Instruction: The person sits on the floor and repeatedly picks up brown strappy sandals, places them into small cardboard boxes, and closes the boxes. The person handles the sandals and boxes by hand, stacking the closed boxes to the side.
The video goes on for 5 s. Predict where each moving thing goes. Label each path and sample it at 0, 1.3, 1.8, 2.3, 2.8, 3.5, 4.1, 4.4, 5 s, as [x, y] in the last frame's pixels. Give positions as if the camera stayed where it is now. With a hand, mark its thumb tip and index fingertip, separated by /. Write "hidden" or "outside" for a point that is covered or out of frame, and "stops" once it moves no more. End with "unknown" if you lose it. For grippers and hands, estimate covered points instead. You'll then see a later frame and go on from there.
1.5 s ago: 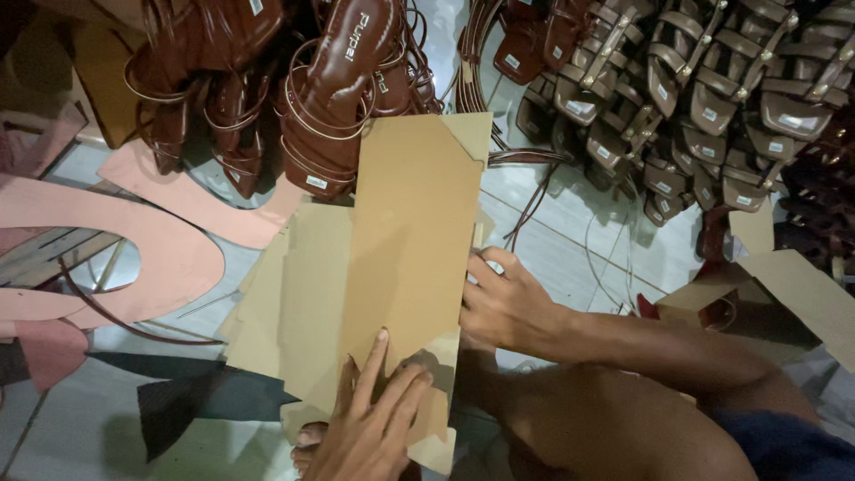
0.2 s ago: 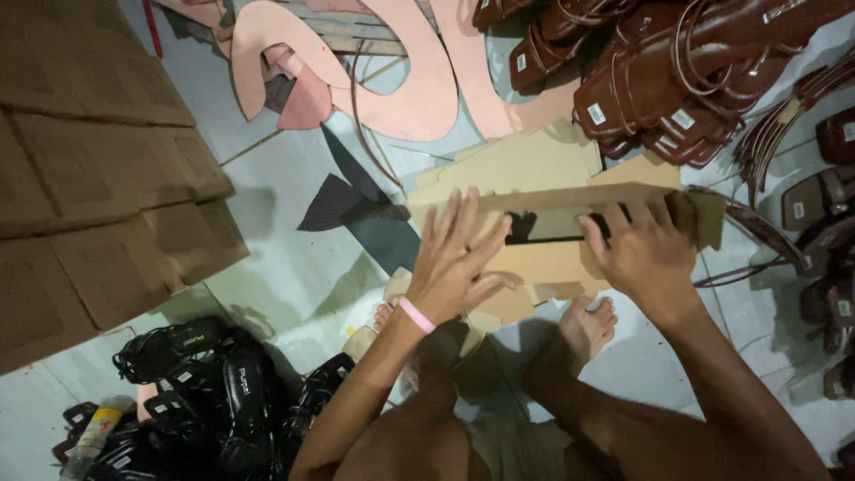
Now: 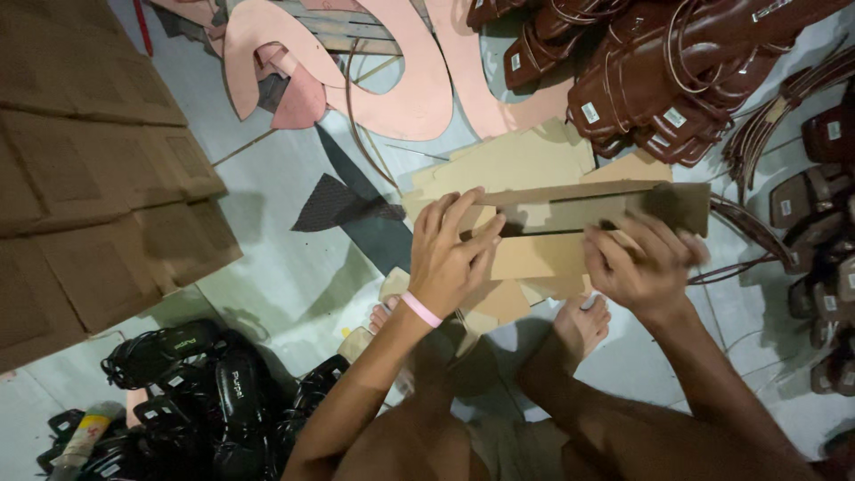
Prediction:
small cardboard shoe box: [568, 234] [533, 246] [477, 199] [526, 187] stops
left hand: [493, 246]/[502, 219] [459, 201]/[455, 183] [425, 116]/[387, 125] outside [799, 321]/[836, 293] outside/[852, 255] outside outside/[850, 244] outside/[834, 258]
right hand: [599, 237]/[602, 238] [626, 216]/[628, 203] [553, 274]/[553, 263] [740, 237]/[783, 221] [787, 303]/[823, 315] [809, 288]/[814, 295] [797, 266]/[812, 275] [783, 279]/[797, 281] [762, 357]/[756, 342]

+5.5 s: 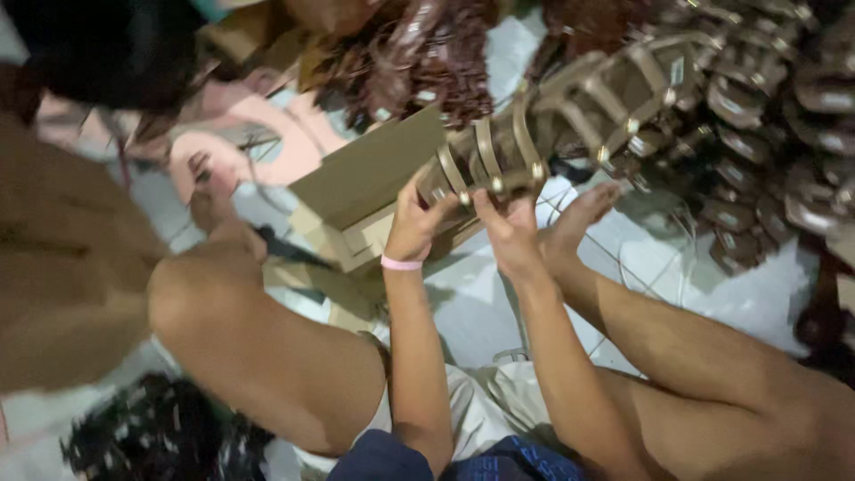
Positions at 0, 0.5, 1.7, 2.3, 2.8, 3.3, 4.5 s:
brown strappy sandal: [488, 160] [338, 220] [350, 262] [323, 234] [345, 234] [361, 239] [329, 217]
brown strappy sandal: [615, 96] [427, 169] [425, 230] [404, 194] [494, 172] [511, 223] [334, 225]
left hand: [453, 192]/[440, 163] [282, 247]/[283, 231] [303, 283]/[306, 258] [280, 265]/[277, 242] [268, 258]/[288, 244] [334, 279]/[317, 240] [283, 267]/[275, 226]
right hand: [484, 196]/[500, 160] [491, 150]/[459, 134] [432, 192]/[425, 176] [429, 156]/[410, 149] [524, 162]/[512, 163] [547, 186]/[532, 193] [405, 229]/[382, 212]

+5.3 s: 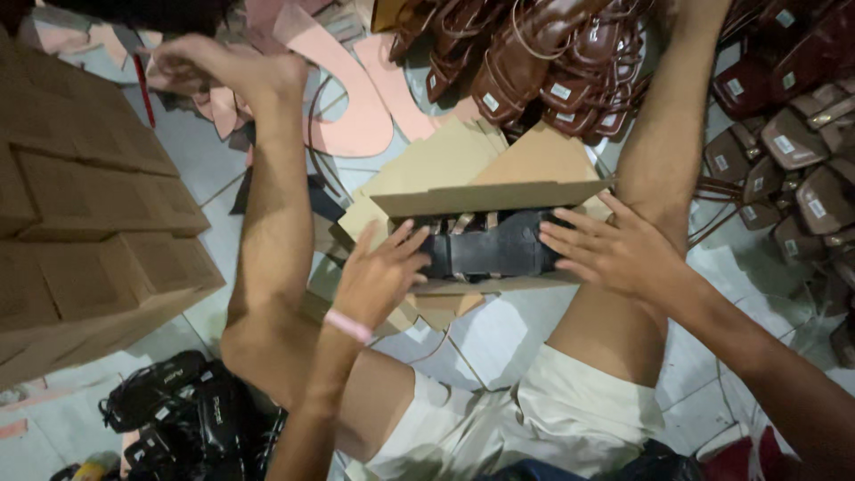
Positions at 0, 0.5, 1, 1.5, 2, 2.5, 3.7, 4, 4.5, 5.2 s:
small cardboard shoe box: [488, 234] [488, 234] [488, 234] [481, 226] [483, 237] [480, 238] [472, 237] [449, 235] [414, 236] [144, 470]
bundle of black sandals: [187, 421] [187, 421] [187, 421] [187, 421] [187, 421] [187, 421] [187, 421] [187, 421] outside outside
left hand: [419, 279]/[423, 265] [405, 278]/[422, 246] [416, 277]/[429, 236] [429, 277]/[421, 227] [428, 282]/[405, 227] [409, 273]/[367, 232] [437, 285]/[437, 267] [413, 297]/[422, 281] [302, 459]/[259, 445] [289, 467]/[251, 448]
right hand: [563, 266]/[546, 230] [563, 266]/[540, 222] [552, 260]/[534, 217] [540, 258]/[536, 217] [448, 203]/[428, 130] [494, 283]/[448, 257] [524, 274]/[499, 261] [521, 267]/[493, 257] [434, 259]/[384, 232] [235, 460]/[135, 437]

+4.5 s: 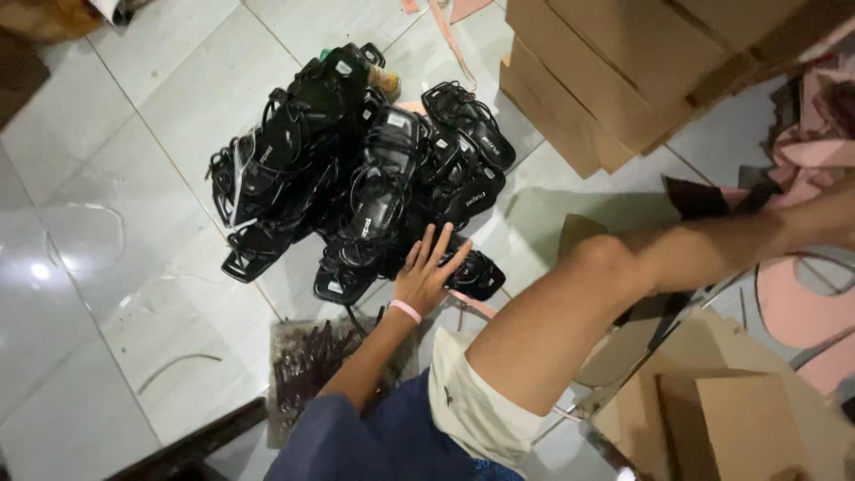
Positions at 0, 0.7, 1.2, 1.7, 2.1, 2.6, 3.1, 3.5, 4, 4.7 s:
small cardboard shoe box: [735, 428] [520, 182] [528, 175] [522, 154] [524, 148] [526, 149] [514, 149] [509, 157] [535, 132] [535, 132]
small cardboard shoe box: [698, 472] [698, 472] [698, 472] [698, 472] [698, 472] [698, 472] [698, 472] [698, 472] [698, 472] [626, 432]
bundle of black sandals: [361, 174] [331, 174] [311, 137] [306, 106] [311, 96] [319, 95] [297, 63] [283, 63] [362, 46] hidden
left hand: [443, 272]/[468, 239] [429, 255]/[456, 225] [402, 193]/[433, 167] [412, 159]/[422, 118] [408, 149]/[426, 130] [409, 164]/[426, 149] [388, 141]/[406, 114] [389, 135]/[395, 95] [448, 115]/[453, 82] [628, 464]/outside
right hand: [700, 443]/[734, 392] [502, 250]/[545, 170] [511, 233]/[545, 174] [526, 226]/[563, 183] [539, 218]/[556, 182] [532, 217]/[553, 181] [538, 223]/[546, 180] [533, 223]/[548, 188] [534, 235]/[557, 216] outside

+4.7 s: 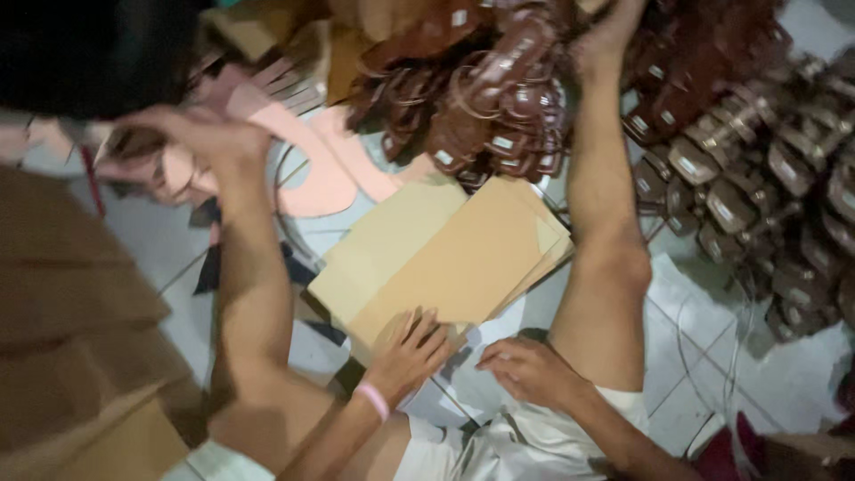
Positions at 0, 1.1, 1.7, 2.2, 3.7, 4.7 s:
small cardboard shoe box: [454, 267] [511, 295] [454, 271] [446, 273] [434, 292] [433, 258]
left hand: [434, 361]/[449, 339] [483, 429]/[506, 389] [397, 322]/[375, 293] [403, 301]/[380, 278] [336, 288]/[336, 278] [420, 328]/[383, 301]
right hand: [500, 374]/[482, 366] [540, 316]/[540, 298] [473, 281]/[490, 253] [523, 239]/[526, 226] [524, 334]/[525, 305] [723, 293]/[717, 293]

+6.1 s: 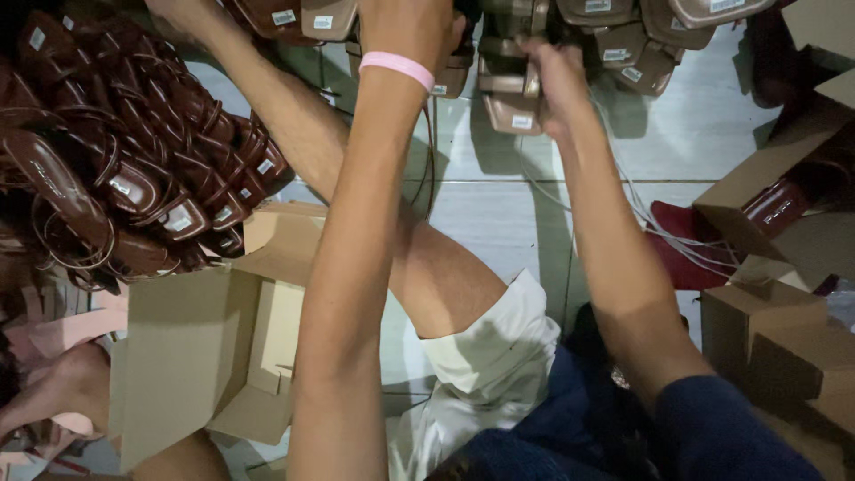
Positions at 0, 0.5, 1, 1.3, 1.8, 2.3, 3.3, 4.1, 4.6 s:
brown strappy sandal: [513, 73] [514, 203] [399, 359] [333, 398] [250, 468] [235, 461] [245, 469] [291, 399] [271, 392]
brown strappy sandal: hidden [510, 78] [431, 234] [312, 275] [269, 395] [269, 402] [248, 408] [343, 294] [345, 274]
right hand: [529, 43]/[534, 44] [527, 201]/[544, 155] [429, 372]/[427, 327] [366, 409]/[334, 349] [269, 367]/[220, 375] [284, 394]/[240, 395] [296, 405]/[275, 479] [291, 319]/[313, 289] [307, 266]/[315, 256]

